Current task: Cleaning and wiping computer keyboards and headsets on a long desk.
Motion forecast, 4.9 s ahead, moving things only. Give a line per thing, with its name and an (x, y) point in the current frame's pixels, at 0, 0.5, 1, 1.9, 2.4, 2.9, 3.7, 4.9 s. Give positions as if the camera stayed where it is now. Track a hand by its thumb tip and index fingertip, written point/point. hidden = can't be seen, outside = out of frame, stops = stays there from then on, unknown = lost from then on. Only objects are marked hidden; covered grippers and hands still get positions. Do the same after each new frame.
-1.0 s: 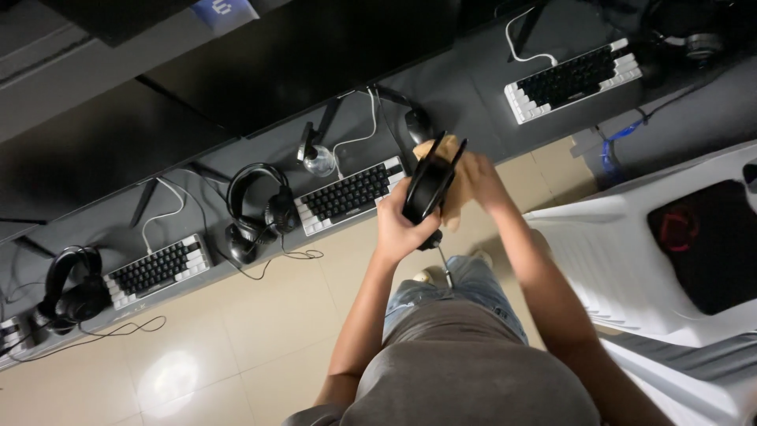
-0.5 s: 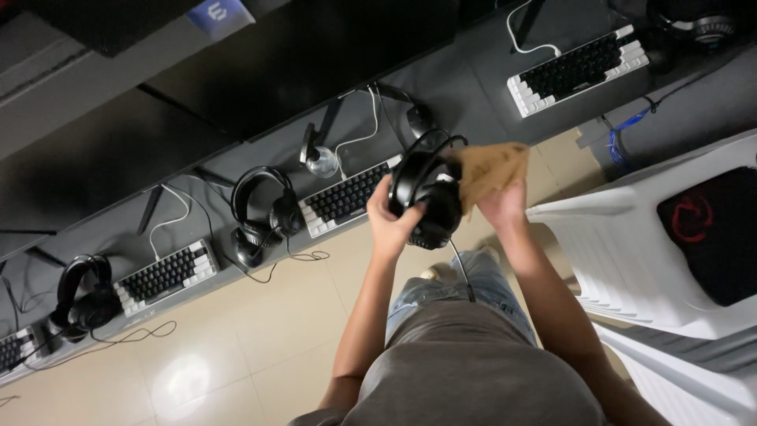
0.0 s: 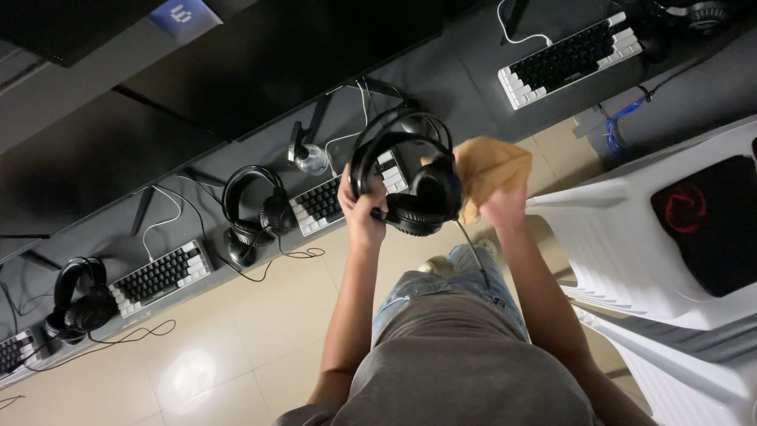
black over-ear headset: (408, 175) (423, 148) (437, 122) (444, 77) stops
tan cleaning cloth: (490, 173) (478, 199) (471, 165) (481, 169) (465, 194) (448, 184) (405, 117) (378, 109)
black computer mouse: (413, 122) (413, 122) (413, 122) (389, 113) (391, 109) (407, 134) hidden (414, 146)
left hand: (377, 194)/(370, 176) (387, 148)/(384, 145) (427, 158)/(399, 148) (388, 137)/(383, 141) (397, 132)/(385, 118) (398, 133)/(389, 126) (320, 95)/(338, 89) (354, 133)/(360, 129)
right hand: (514, 163)/(478, 160) (493, 190)/(463, 164) (463, 142)/(463, 146) (494, 173)/(488, 168) (467, 197)/(457, 188) (457, 157)/(442, 166) (431, 93)/(407, 93) (463, 92)/(441, 96)

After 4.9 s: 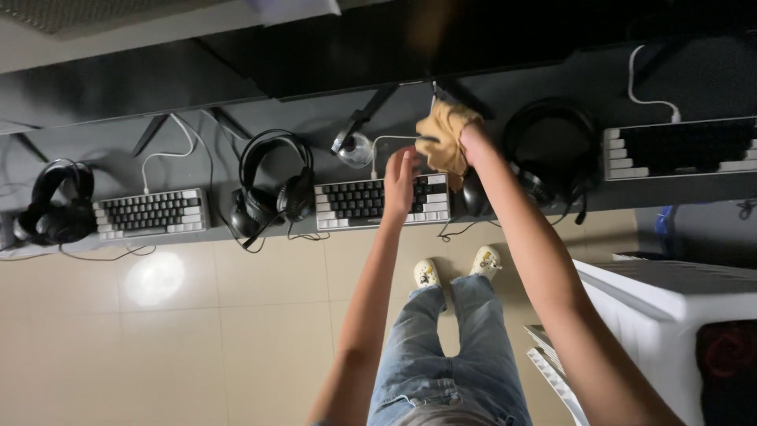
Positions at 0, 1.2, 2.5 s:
tan cleaning cloth: (445, 137) (501, 194) (481, 207)
left hand: (408, 153)/(414, 148) (484, 147)/(496, 158) (469, 195)/(471, 174)
right hand: (552, 156)/(522, 147) (503, 179)/(485, 171) (481, 200)/(486, 178)

